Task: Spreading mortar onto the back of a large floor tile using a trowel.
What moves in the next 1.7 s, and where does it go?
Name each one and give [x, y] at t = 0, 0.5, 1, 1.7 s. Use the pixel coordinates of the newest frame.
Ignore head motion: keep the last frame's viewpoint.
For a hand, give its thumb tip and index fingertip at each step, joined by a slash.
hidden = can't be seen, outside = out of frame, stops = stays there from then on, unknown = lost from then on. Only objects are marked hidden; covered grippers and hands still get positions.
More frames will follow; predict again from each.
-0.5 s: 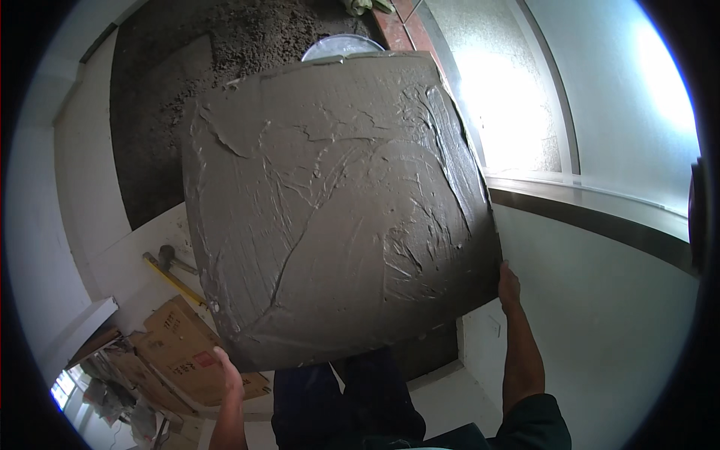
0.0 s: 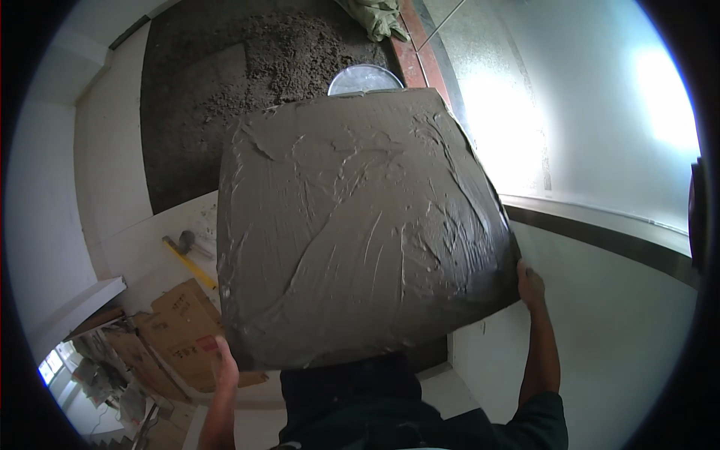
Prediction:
large mortar-coated floor tile: [360, 225] [401, 272] [368, 321] [326, 228]
left hand: [217, 337]/[217, 336] [149, 335]/[181, 337] [100, 354]/[159, 336] [141, 276]/[134, 261]
right hand: [521, 260]/[523, 271] [582, 221]/[571, 241] [612, 244]/[589, 227] [625, 200]/[604, 186]

